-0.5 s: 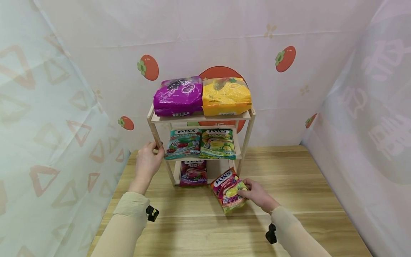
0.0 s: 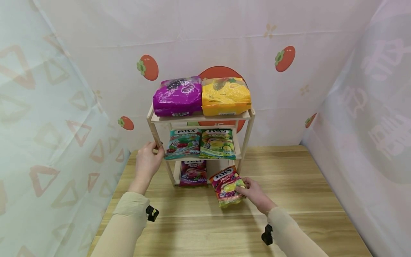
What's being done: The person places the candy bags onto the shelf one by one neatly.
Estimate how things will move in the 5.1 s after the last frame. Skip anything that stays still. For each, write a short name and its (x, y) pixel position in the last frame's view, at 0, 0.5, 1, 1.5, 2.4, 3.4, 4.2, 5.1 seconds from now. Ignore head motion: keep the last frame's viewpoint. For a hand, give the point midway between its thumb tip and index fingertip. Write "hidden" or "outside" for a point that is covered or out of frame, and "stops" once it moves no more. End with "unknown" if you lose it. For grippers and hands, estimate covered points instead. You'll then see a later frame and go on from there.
orange and red Fox's Fruits candy bag: (227, 187) (226, 186) (224, 186) (223, 185) (221, 178) (220, 176) (218, 173) (218, 172)
right hand: (234, 186) (232, 185) (229, 187) (228, 186) (230, 185) (229, 186) (226, 184) (227, 180)

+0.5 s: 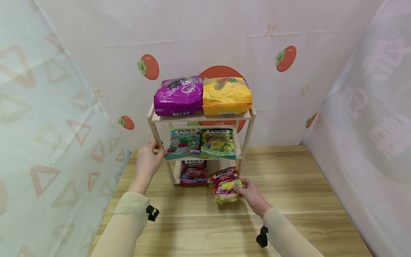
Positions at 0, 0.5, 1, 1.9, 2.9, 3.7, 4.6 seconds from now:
orange and red Fox's Fruits candy bag: (226, 186) (225, 186) (224, 185) (221, 177) (220, 176) (218, 173) (218, 171)

